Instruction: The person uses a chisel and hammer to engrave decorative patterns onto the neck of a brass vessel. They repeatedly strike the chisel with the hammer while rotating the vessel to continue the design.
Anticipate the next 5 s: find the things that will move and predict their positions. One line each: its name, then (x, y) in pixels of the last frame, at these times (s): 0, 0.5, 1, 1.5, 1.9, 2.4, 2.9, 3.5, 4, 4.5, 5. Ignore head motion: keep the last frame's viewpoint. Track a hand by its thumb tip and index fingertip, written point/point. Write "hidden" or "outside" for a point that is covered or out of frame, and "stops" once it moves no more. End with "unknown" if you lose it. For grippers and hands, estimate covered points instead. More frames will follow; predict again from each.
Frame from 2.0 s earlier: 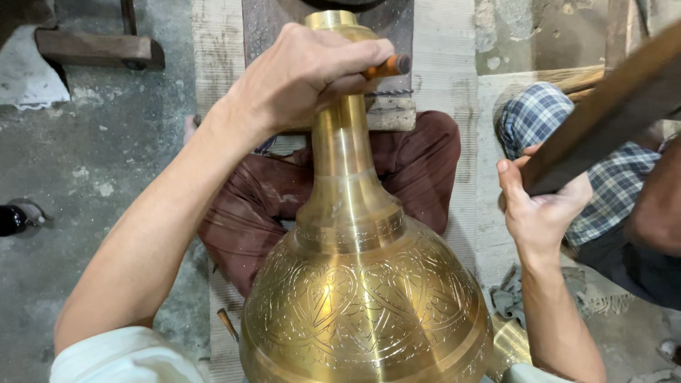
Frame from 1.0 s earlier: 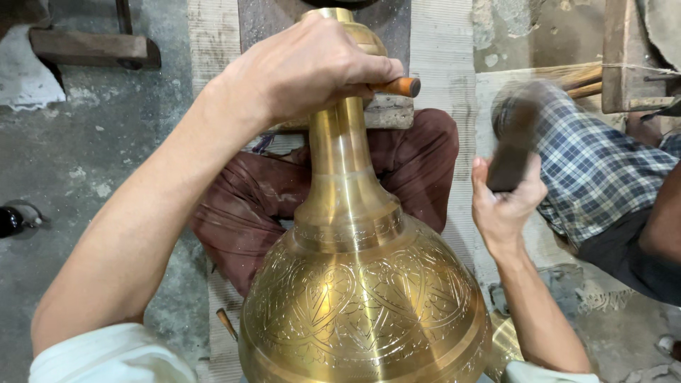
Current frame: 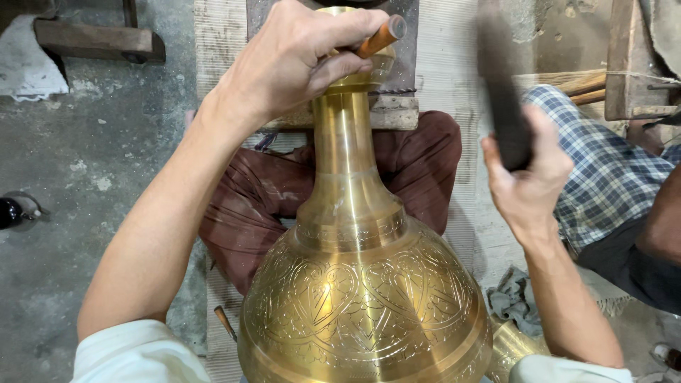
orange-handled chisel: (372, 44) (464, 44) (535, 65) outside outside hidden hidden outside hidden hidden hidden
flat wooden mallet stick: (502, 94) outside outside outside hidden hidden outside outside hidden hidden hidden
left hand: (361, 61)/(379, 28) (447, 55)/(482, 22) (558, 76)/(577, 25) outside unknown
right hand: (487, 129)/(516, 101) outside outside unknown

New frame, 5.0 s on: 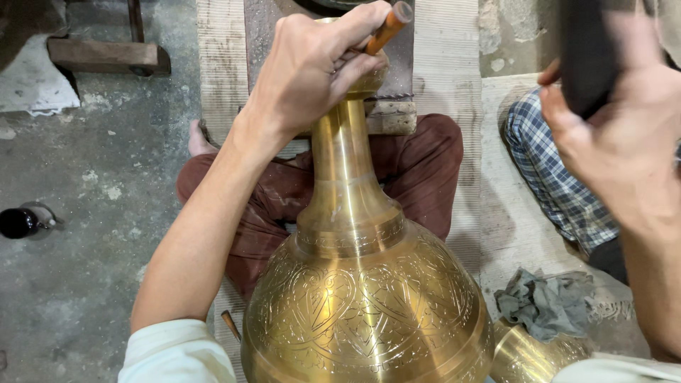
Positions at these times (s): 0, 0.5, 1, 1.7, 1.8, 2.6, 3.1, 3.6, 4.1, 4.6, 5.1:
orange-handled chisel: (379, 37) (363, 35) (352, 50) (342, 64) (341, 71) (351, 66) (348, 85) (340, 78) (335, 77) (330, 91) (323, 91)
flat wooden mallet stick: (587, 51) (584, 44) (522, 56) (546, 77) (491, 98) (522, 100) (469, 147) (498, 107) (463, 112) (436, 113) (442, 130)
left hand: (377, 56)/(385, 10) (365, 55)/(373, 6) (356, 69)/(353, 35) (334, 77)/(342, 52) (343, 84)/(341, 69) (347, 87)/(370, 44) (337, 96)/(374, 65) (330, 94)/(352, 60) (331, 96)/(342, 57) (316, 101)/(337, 76) (314, 102)/(329, 73)
right hand: (558, 89)/(565, 46) (537, 86)/(560, 34) (540, 87)/(552, 51) (521, 109)/(530, 80) (515, 116)/(512, 87) (456, 146)/(485, 130) (460, 156)/(471, 139) (459, 145)/(488, 125) (467, 160)/(476, 134) (466, 161)/(474, 134) (460, 165)/(466, 144)

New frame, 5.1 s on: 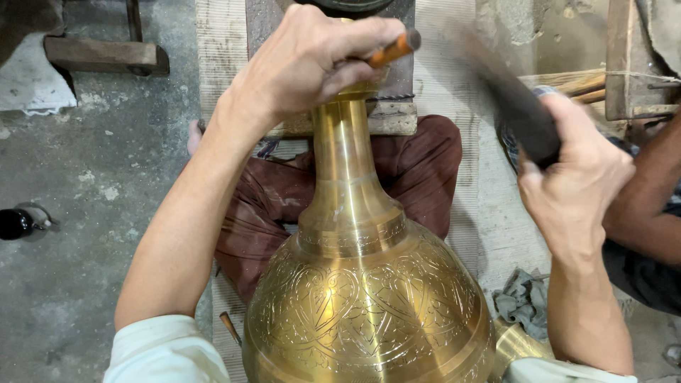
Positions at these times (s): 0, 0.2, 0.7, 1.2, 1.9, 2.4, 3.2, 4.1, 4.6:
orange-handled chisel: (384, 54) (383, 65) (226, 197) (205, 297) (131, 275) (141, 225) outside outside hidden
flat wooden mallet stick: (509, 98) (601, 96) (521, 151) (459, 243) (475, 242) (401, 231) (236, 314) outside outside
large engraved brass vessel: (355, 245) (355, 245) (355, 245) (338, 276) (322, 287) (262, 340) stops
left hand: (369, 68)/(396, 31) (368, 73)/(400, 43) (252, 193)/(236, 182) (208, 286)/(205, 264) (172, 290)/(120, 259) (182, 217)/(108, 201) outside unknown
right hand: (526, 136)/(541, 110) (530, 136)/(578, 106) (476, 211)/(487, 199) (431, 286)/(443, 279) (407, 272)/(423, 256) (393, 302)/(404, 282) outside unknown

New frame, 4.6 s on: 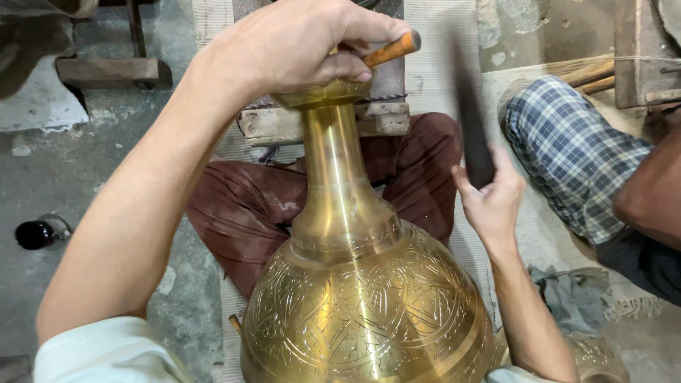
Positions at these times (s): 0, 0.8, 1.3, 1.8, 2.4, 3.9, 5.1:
orange-handled chisel: (381, 54) outside (256, 30) (247, 70) (278, 95) (190, 61) (250, 13)
flat wooden mallet stick: (470, 117) (523, 52) (420, 48) (473, 69) (471, 158) (324, 26) (390, 65)
left hand: (371, 78)/(413, 35) (328, 15)/outside (256, 55)/outside (242, 69)/(247, 45) (263, 96)/(288, 77) (206, 69)/(188, 41) (253, 37)/outside
right hand: (459, 173)/(479, 156) (516, 120)/(548, 88) (488, 114)/(492, 80) (451, 140)/(471, 116) (432, 175)/(455, 170) (388, 70)/(355, 33) (437, 129)/(436, 87)

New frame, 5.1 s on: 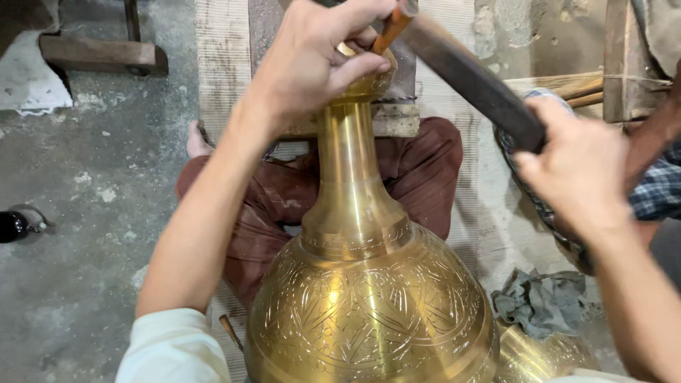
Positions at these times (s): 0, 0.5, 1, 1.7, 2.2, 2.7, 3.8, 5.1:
orange-handled chisel: (387, 34) (436, 54) (421, 56) (416, 58) (413, 67) (410, 70) (421, 79) (389, 79)
flat wooden mallet stick: (473, 85) (557, 80) (629, 76) (525, 68) (529, 75) (547, 84) (536, 101) (497, 143)
left hand: (379, 55)/(387, 9) (426, 73)/(444, 36) (418, 78)/(426, 35) (415, 78)/(420, 42) (409, 84)/(414, 51) (407, 88)/(419, 56) (405, 92)/(435, 70) (386, 84)/(403, 58)
right hand: (515, 148)/(521, 109) (573, 126)/(596, 110) (604, 125)/(610, 99) (597, 113)/(619, 88) (603, 111)/(627, 84) (605, 132)/(623, 110) (537, 143)/(566, 125) (537, 184)/(547, 165)

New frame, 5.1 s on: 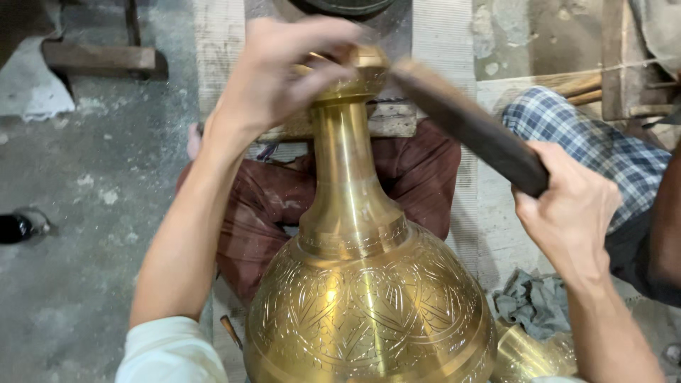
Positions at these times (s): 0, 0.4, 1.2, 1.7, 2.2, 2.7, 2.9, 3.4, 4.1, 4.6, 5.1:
orange-handled chisel: (343, 53) (237, 240) (236, 346) (363, 63) (357, 56) (360, 61) (363, 51) (378, 41) (395, 39) (428, 33) (437, 27)
flat wooden mallet stick: (473, 128) (555, 190) (469, 188) (471, 123) (496, 73) (501, 16) (602, 5) outside (541, 33) (562, 64) (574, 101)
large engraved brass vessel: (358, 248) (358, 248) (375, 273) (384, 264) stops
left hand: (342, 60)/(355, 29) (252, 237)/(243, 230) (244, 357)/(235, 325) (384, 61)/(367, 28) (381, 53)/(357, 27) (383, 60)/(366, 45) (385, 54)/(370, 35) (398, 40)/(395, 27) (409, 56)/(395, 36) (423, 61)/(448, 10) (435, 53)/(453, 13)
right hand: (516, 171)/(526, 150) (491, 242)/(506, 231) (446, 234)/(450, 237) (465, 188)/(484, 173) (570, 120)/(579, 105) outside outside (673, 70)/(677, 18) (668, 81)/(665, 31) (625, 114)/(643, 92) (529, 173)/(555, 153)

